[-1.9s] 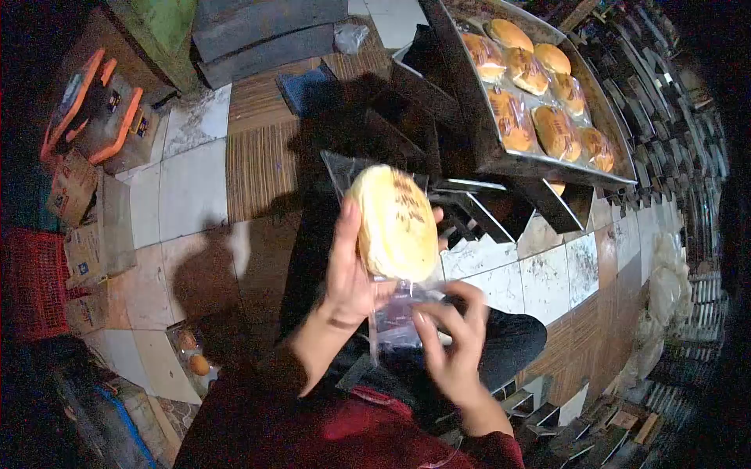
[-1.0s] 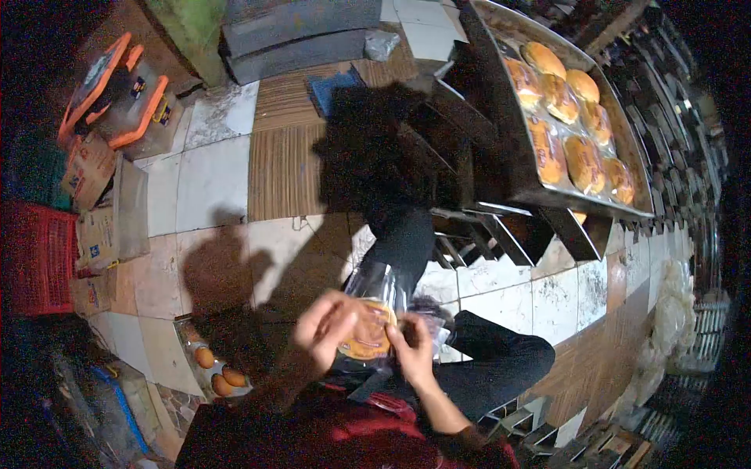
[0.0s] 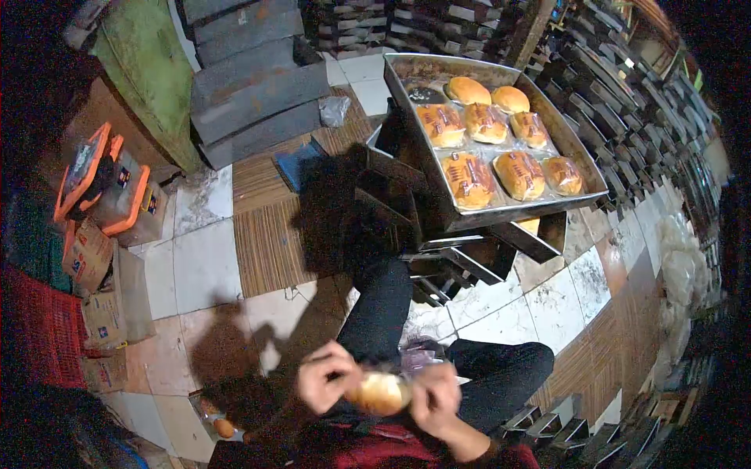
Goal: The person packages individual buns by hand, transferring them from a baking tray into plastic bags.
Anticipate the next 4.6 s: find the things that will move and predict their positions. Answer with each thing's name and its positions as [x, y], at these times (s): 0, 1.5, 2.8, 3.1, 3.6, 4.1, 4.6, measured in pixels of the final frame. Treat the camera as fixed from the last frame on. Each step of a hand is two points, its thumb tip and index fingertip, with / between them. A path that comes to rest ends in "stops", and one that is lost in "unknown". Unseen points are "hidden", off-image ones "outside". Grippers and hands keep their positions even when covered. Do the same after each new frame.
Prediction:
golden bun in clear printed bag: [380, 394] [421, 87] stops
round golden bun: [467, 90] [467, 90] [467, 90] [467, 90] [453, 79] [479, 290] [494, 358]
clear printed plastic bag: hidden [417, 345] [415, 315] [377, 254] [356, 296] [404, 339] [407, 361]
left hand: [363, 377]/[354, 371] [349, 354]/[357, 349] [368, 316]/[375, 316] [330, 270]/[340, 277] [346, 299]/[365, 293] [392, 315]/[394, 311] [398, 332]/[396, 338]
right hand: [412, 381]/[416, 382] [414, 349]/[424, 328] [462, 287]/[467, 294] [480, 75]/[484, 100] [450, 70]/[452, 76] [493, 306]/[490, 241] [506, 378]/[516, 336]

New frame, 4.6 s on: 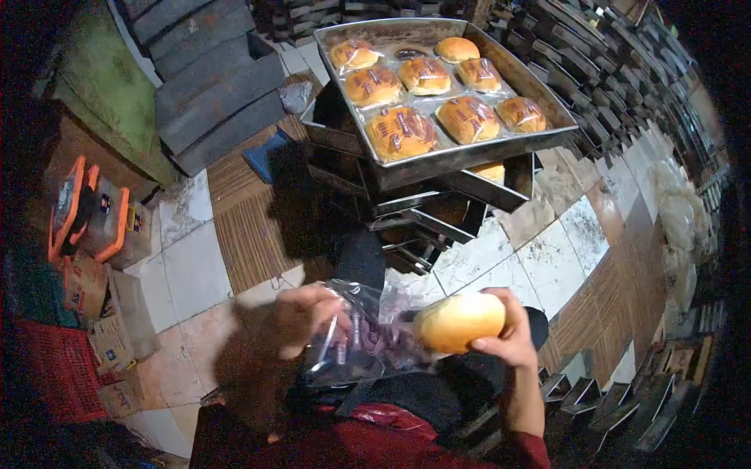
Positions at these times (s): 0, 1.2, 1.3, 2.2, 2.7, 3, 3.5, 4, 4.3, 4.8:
round golden bun: [460, 322] [438, 278] [422, 332] [316, 247] [443, 282] [360, 343] [372, 351] [365, 325] [425, 227] [401, 47]
clear printed plastic bag: [356, 332] [434, 256] [426, 313] [336, 262] [452, 285] [367, 336] [378, 347] [368, 325] [427, 225] [401, 46]
left hand: [339, 302]/[342, 309] [365, 338]/[347, 262] [331, 339]/[328, 237] [207, 243]/[250, 199] [404, 422]/[427, 400] [306, 319]/[302, 313] [335, 327]/[331, 328] [317, 326]/[323, 338] [263, 325]/[277, 308] [291, 331]/[295, 318]
right hand: [471, 345]/[480, 295] [426, 377]/[419, 295] [418, 403]/[408, 302] [339, 332]/[345, 317] [401, 300]/[423, 240] [377, 323]/[369, 321] [372, 334]/[377, 336] [380, 337]/[391, 327] [382, 248]/[434, 181] [385, 324]/[402, 293]

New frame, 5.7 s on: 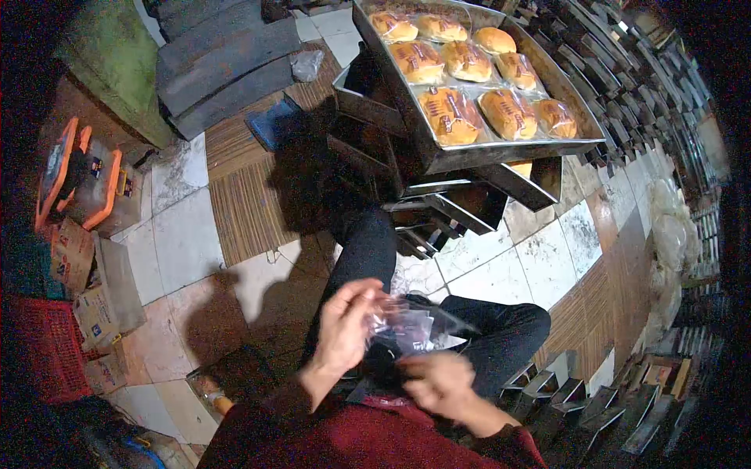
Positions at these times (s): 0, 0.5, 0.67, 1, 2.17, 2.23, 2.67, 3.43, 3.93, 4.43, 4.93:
round golden bun: [494, 40] [494, 40] [494, 40] [494, 40] [433, 334] [406, 335] [403, 270] [339, 243] [341, 243] [458, 266] [364, 327]
clear printed plastic bag: [413, 326] [433, 220] [395, 218] [301, 191] [424, 264] [446, 268] [395, 261] [336, 267] [344, 265] [453, 262] [360, 316]
left hand: [369, 292]/[381, 288] [367, 281]/[372, 239] [359, 261]/[363, 240] [295, 223]/[319, 229] [432, 297]/[398, 237] [441, 286]/[380, 208] [374, 282]/[402, 237] [265, 212]/[311, 189] [268, 214]/[313, 179] [434, 350]/[429, 303] [345, 291]/[338, 290]
right hand: [406, 375]/[416, 350] [467, 219]/[471, 221] [448, 187]/[453, 178] [505, 22]/[514, 23] [431, 379]/[475, 325] [372, 416]/[408, 346] [373, 384]/[403, 310] [393, 334]/[394, 322] [401, 323]/[402, 317] [442, 317]/[469, 230] [385, 297]/[383, 311]

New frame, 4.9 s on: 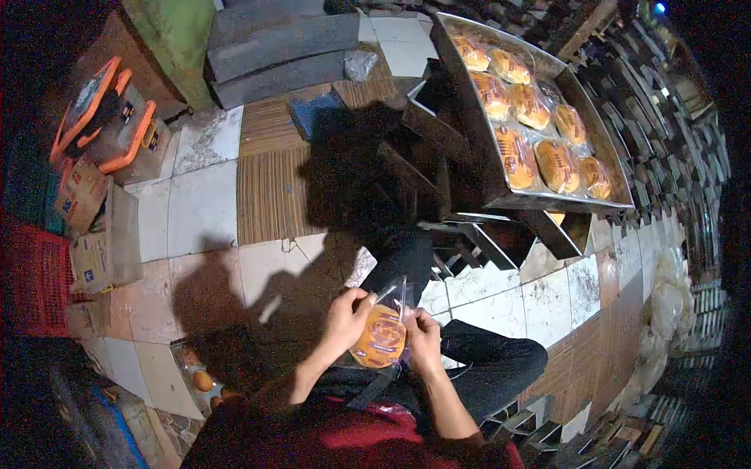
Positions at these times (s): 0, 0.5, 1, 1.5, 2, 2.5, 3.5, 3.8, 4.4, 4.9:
round golden bun: [379, 337] [424, 358] [417, 297] [423, 300] [601, 89] [617, 101] hidden hidden hidden hidden
clear printed plastic bag: [381, 326] [429, 355] [422, 298] [425, 301] [592, 89] [611, 99] hidden hidden hidden hidden
left hand: [375, 299]/[366, 296] [405, 363]/[402, 353] [372, 287]/[374, 282] [352, 314]/[367, 314] [410, 240]/[409, 215] [510, 183]/[494, 149] [658, 383]/[670, 321] [551, 333]/[554, 308] [460, 300]/[456, 298] [407, 327]/[408, 320]
right hand: [409, 312]/[403, 324] [456, 368]/[461, 367] [460, 302]/[453, 321] [411, 328]/[438, 292] [675, 161]/[674, 162] [556, 268]/[576, 232] unknown

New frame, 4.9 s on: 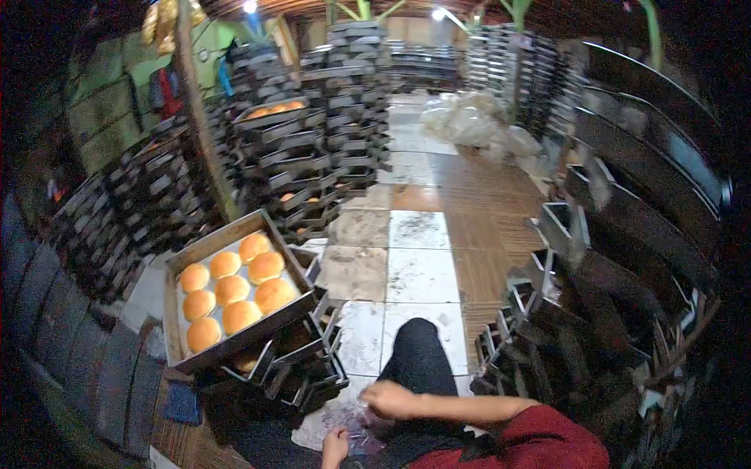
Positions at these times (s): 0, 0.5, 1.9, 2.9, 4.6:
round golden bun: [204, 335] [204, 335] [204, 335] [194, 335] [230, 440]
clear printed plastic bag: hidden [337, 427] [318, 409] [245, 435] [258, 441]
left hand: [345, 433]/[342, 430] [311, 427]/[308, 424] [265, 433]/[239, 422] [223, 465]/[225, 461] [182, 468]/[179, 430]
right hand: [372, 406]/[363, 398] [361, 438]/[353, 437] [296, 393]/[286, 358] [178, 338]/[186, 331] [268, 453]/[261, 450]

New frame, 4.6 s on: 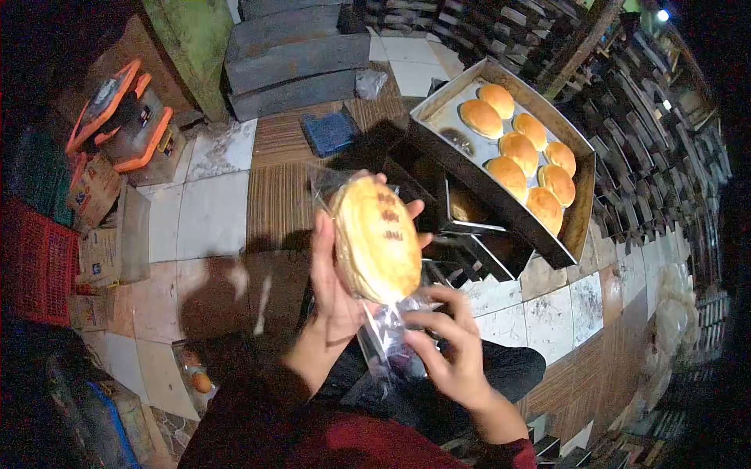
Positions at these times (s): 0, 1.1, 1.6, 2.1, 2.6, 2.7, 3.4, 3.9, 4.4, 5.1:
round golden bun: [375, 239] [351, 336] [361, 341] [361, 302] [479, 166] [500, 112] [469, 140] stops
clear printed plastic bag: [375, 260] [354, 325] [365, 330] [363, 302] [478, 167] [500, 108] [470, 139] stops
clear printed plastic bag: hidden hidden hidden hidden hidden hidden [409, 312] [406, 326] [428, 348] [425, 264]
left hand: [304, 211]/[371, 175] [294, 308]/[293, 294] [353, 334]/[350, 331] [330, 307]/[333, 318] [325, 307]/[327, 294] [341, 315]/[341, 304] [416, 335]/[416, 332] [395, 338]/[394, 336] [408, 333]/[408, 338] [380, 278]/[384, 279]
right hand: [416, 328]/[416, 316] [369, 332]/[377, 319] [391, 336]/[392, 338] [400, 317]/[404, 322] [507, 175]/[535, 118] [576, 98]/[599, 78] [418, 352]/[414, 343] [412, 364]/[408, 353] [404, 358]/[410, 349] [490, 252]/[478, 257]

